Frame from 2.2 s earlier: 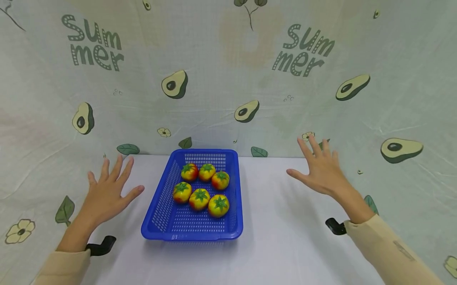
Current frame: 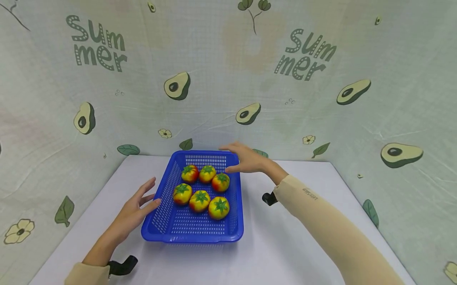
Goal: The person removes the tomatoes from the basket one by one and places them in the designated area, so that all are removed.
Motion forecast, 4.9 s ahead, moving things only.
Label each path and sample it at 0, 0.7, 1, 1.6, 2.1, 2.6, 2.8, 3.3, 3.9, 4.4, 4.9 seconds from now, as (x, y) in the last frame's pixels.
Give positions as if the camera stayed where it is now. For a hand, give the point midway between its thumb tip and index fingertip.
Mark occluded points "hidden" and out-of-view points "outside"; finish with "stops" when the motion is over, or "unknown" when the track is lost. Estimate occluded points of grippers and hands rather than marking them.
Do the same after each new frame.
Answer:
yellow-red tomato: (190, 174) (190, 174) (190, 174) (190, 174) (190, 174) (190, 174) (190, 174) (190, 173) (190, 174) (191, 168) (204, 157)
right hand: (222, 161) (208, 165) (203, 166) (194, 164) (190, 166) (186, 169) (186, 171) (187, 173) (187, 175) (188, 168) (202, 157)

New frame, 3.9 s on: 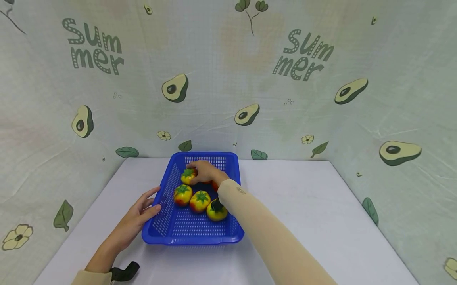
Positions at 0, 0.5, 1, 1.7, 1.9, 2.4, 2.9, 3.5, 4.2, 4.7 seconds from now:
yellow-red tomato: (189, 176) (190, 170) (204, 159) (241, 154) (248, 156) (257, 159) (260, 164) (260, 170) (258, 172) (257, 174)
right hand: (187, 176) (187, 170) (202, 158) (241, 154) (249, 156) (258, 159) (262, 163) (262, 170) (260, 172) (259, 173)

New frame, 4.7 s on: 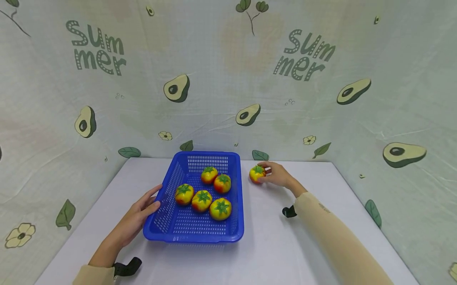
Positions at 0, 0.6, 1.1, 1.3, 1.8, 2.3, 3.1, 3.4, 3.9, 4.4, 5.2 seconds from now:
right hand: (260, 174) (260, 174) (261, 174) (262, 172) (257, 163) (237, 160) (212, 162) (206, 162) (206, 163) (205, 168) (205, 174)

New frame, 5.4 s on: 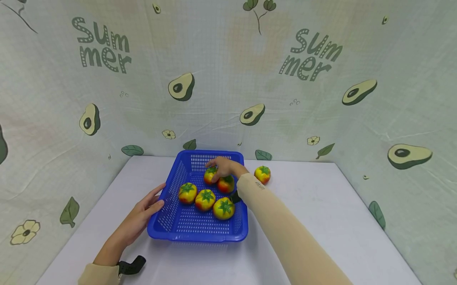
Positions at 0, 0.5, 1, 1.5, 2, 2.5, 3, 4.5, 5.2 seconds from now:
yellow-red tomato: (211, 176) (211, 176) (211, 169) (225, 163) (241, 160) (266, 159) (279, 163) (289, 170) (287, 174)
right hand: (208, 175) (207, 177) (207, 171) (221, 164) (238, 160) (265, 159) (279, 164) (288, 171) (287, 174)

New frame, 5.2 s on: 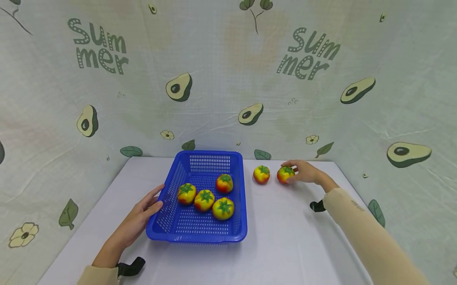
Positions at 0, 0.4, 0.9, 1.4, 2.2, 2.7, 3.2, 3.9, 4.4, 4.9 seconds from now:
right hand: (286, 175) (286, 175) (286, 175) (288, 172) (269, 162) (242, 167) (227, 173) (220, 182) (220, 187) (221, 189)

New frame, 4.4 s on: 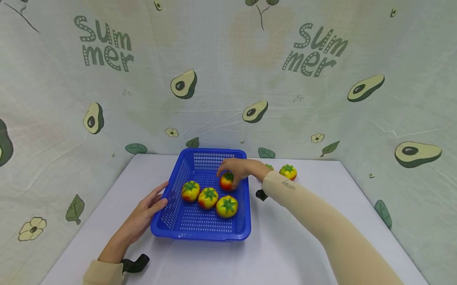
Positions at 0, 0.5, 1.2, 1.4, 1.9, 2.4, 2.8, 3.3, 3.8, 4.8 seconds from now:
yellow-red tomato: (228, 181) (228, 180) (225, 172) (231, 164) (262, 157) (295, 157) (312, 163) (317, 171) (318, 174) (316, 177)
right hand: (225, 185) (225, 186) (223, 176) (228, 169) (259, 161) (294, 162) (311, 167) (318, 175) (318, 178) (312, 172)

